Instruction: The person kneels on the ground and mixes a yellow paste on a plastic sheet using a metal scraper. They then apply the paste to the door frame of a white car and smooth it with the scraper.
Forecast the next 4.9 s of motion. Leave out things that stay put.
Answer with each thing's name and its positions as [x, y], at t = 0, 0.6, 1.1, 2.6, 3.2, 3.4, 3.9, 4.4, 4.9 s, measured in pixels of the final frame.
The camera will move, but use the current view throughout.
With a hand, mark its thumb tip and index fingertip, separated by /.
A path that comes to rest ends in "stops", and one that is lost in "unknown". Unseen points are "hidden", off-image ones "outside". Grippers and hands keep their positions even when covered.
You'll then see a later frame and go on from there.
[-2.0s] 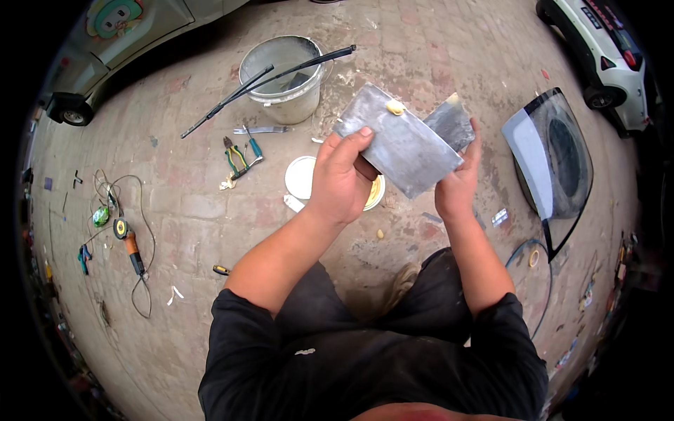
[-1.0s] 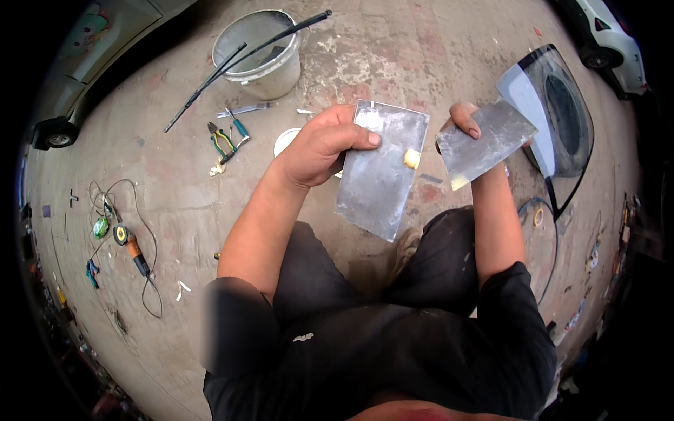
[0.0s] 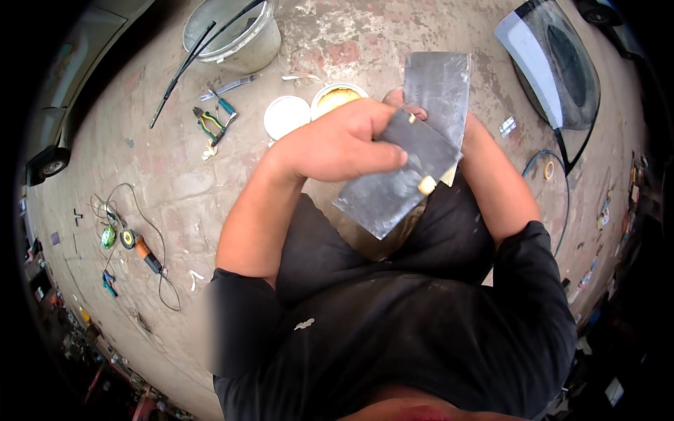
large rectangular metal scraper: [398, 177] [399, 190] [403, 188] [392, 66] [396, 76] [397, 70] [372, 58] [413, 84] [414, 82]
smaller metal scraper: [437, 100] [429, 108] [432, 105] [415, 59] [413, 61] [413, 59] [456, 36] [486, 101] [475, 71]
left hand: [404, 164]/[421, 157] [392, 172]/[407, 156] [400, 178]/[407, 172] [404, 101]/[388, 55] [394, 114]/[387, 79] [391, 113]/[388, 71] [356, 52]/[367, 66] [370, 67]/[398, 59] [367, 70]/[397, 53]
right hand: [423, 112]/[420, 113] [399, 116]/[407, 123] [410, 108]/[417, 121] [423, 51]/[403, 43] [418, 53]/[403, 47] [420, 52]/[404, 48] [465, 41]/[455, 23] [424, 107]/[437, 63] [464, 78]/[421, 50]

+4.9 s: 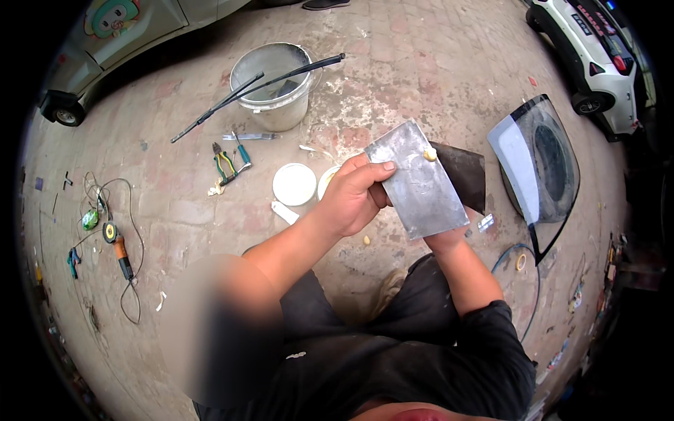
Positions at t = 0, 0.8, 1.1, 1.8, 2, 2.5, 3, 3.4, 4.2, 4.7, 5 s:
large rectangular metal scraper: [418, 180] [430, 218] [426, 220] [428, 218] [407, 170] [382, 137] [401, 138] [424, 163] [459, 208] [445, 200] [436, 203]
smaller metal scraper: [463, 175] [454, 156] [457, 162] [417, 159] [412, 160] [405, 162] [421, 170] [437, 202] [459, 236] [451, 228] [448, 225]
round putty can lid: [294, 184] [294, 184] [294, 184] [294, 184] [294, 184] [294, 184] [294, 184] [294, 184] [294, 184] [291, 182] [300, 162]
left hand: [389, 165]/[411, 155] [416, 192]/[426, 194] [417, 199]/[428, 201] [409, 198]/[423, 197] [378, 151]/[393, 146] [357, 134]/[367, 133] [378, 146]/[387, 150] [274, 164]/[273, 161] [272, 189]/[269, 192] [271, 183]/[266, 185] [298, 171]/[296, 167]
right hand: [454, 180]/[427, 154] [473, 176]/[432, 158] [478, 166]/[437, 156] [413, 189]/[394, 181] [418, 162]/[404, 155] [419, 153]/[409, 141] [433, 158]/[428, 144] [454, 185]/[446, 173] [476, 224]/[475, 209] [469, 214]/[466, 202] [466, 212]/[462, 200]

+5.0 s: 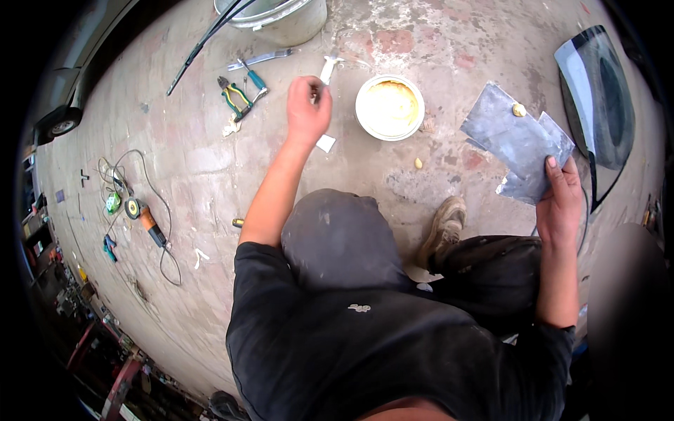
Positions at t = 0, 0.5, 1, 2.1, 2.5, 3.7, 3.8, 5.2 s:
large rectangular metal scraper: [509, 133] [504, 135] [451, 129] [390, 117] stops
smaller metal scraper: [532, 174] [534, 173] [479, 150] [410, 132] stops
round putty can lid: [324, 80] [390, 105] stops
small white hardener tube: [324, 142] [324, 142] [324, 142] [338, 90] [362, 98] stops
left hand: [325, 90]/[321, 86] [389, 153]/[394, 147] [365, 135]/[353, 108] [347, 83]/[351, 73] [367, 96]/[366, 96] stops
right hand: [553, 159]/[547, 139] [548, 159]/[543, 139] [488, 131]/[480, 121] [348, 89]/[338, 83] [371, 101]/[364, 97] [375, 104]/[366, 112] [375, 104]/[365, 112] unknown

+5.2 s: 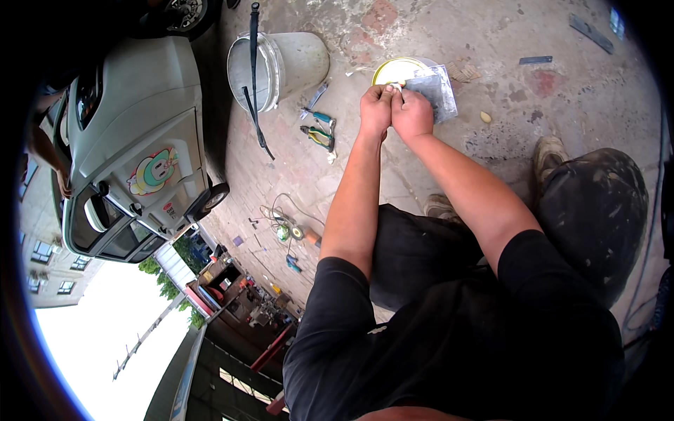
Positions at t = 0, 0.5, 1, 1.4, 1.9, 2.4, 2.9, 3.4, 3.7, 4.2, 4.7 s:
large rectangular metal scraper: [425, 92] [425, 92] [425, 92] [409, 94] [448, 90] [537, 148] [324, 199] [140, 318] [147, 301] [157, 272] [130, 251]
smaller metal scraper: [445, 97] [445, 97] [445, 97] [437, 74] [466, 103] [552, 177] [372, 304] [156, 374] [147, 324] [148, 270] [130, 243]
small white hardener tube: [395, 89] [395, 89] [395, 94] [360, 95] [384, 92] hidden hidden hidden hidden hidden hidden
left hand: [390, 85]/[394, 89] [388, 85]/[393, 89] [387, 88]/[393, 90] [350, 79]/[360, 74] [369, 78]/[375, 73] [464, 225]/[468, 226] [352, 303]/[360, 297] [173, 371]/[171, 355] [142, 342]/[140, 327] [147, 300]/[149, 294] [127, 271]/[125, 263]

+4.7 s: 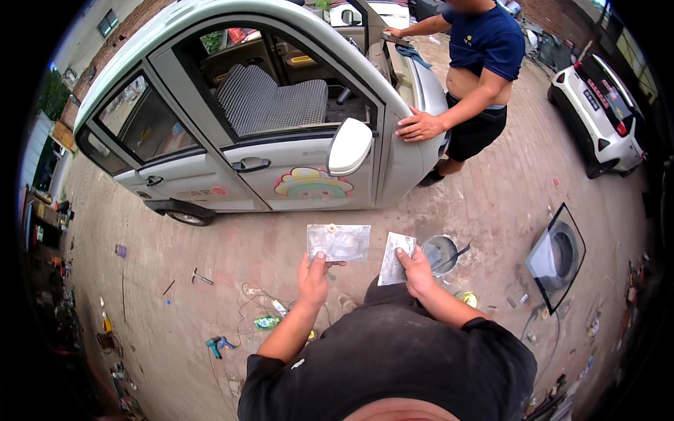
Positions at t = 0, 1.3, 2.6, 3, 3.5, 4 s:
large rectangular metal scraper: [338, 242] [321, 165] [305, 172] [305, 172] [304, 172] [299, 170]
smaller metal scraper: [396, 259] [352, 172] [330, 173] stops
left hand: [319, 253]/[332, 246] [302, 169]/[315, 163] [284, 178]/[295, 169] [284, 179]/[295, 173] [284, 177]/[296, 175] [278, 175]/[292, 166]
right hand: [398, 249]/[397, 244] [349, 176]/[337, 157] [325, 179]/[314, 159] [327, 180]/[314, 160] [329, 177]/[317, 158] [322, 180]/[311, 160]

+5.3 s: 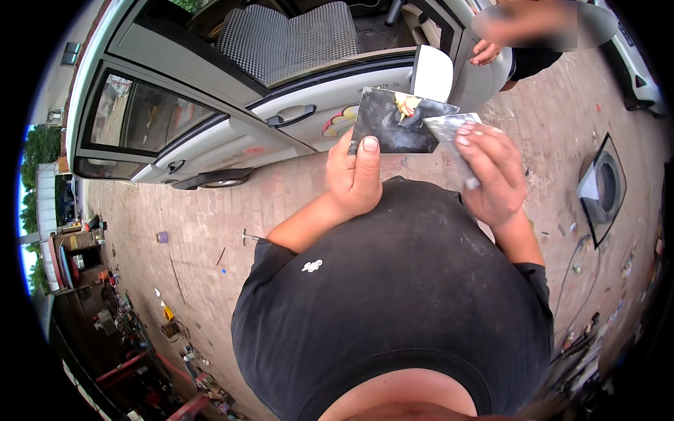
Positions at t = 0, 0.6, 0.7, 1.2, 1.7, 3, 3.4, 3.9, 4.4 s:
large rectangular metal scraper: [400, 122] [386, 124] [382, 122] [384, 123] [386, 126] [384, 150] [409, 193] [409, 124] [395, 122]
smaller metal scraper: [454, 143] [431, 137] [425, 137] [422, 137] [423, 133] [428, 172] [447, 170] [457, 147] [434, 143]
left hand: [371, 140]/[381, 130] [373, 145]/[382, 135] [373, 144]/[381, 133] [372, 144]/[380, 134] [370, 145]/[379, 139] [353, 152]/[386, 129] [361, 153]/[401, 136] [380, 148]/[387, 130] [383, 150]/[394, 125]
right hand: [465, 156]/[464, 135] [441, 158]/[428, 134] [439, 158]/[426, 136] [439, 155]/[428, 132] [439, 149]/[427, 128] [428, 215]/[424, 184] [442, 192]/[440, 183] [474, 160]/[474, 141] [448, 164]/[438, 143]

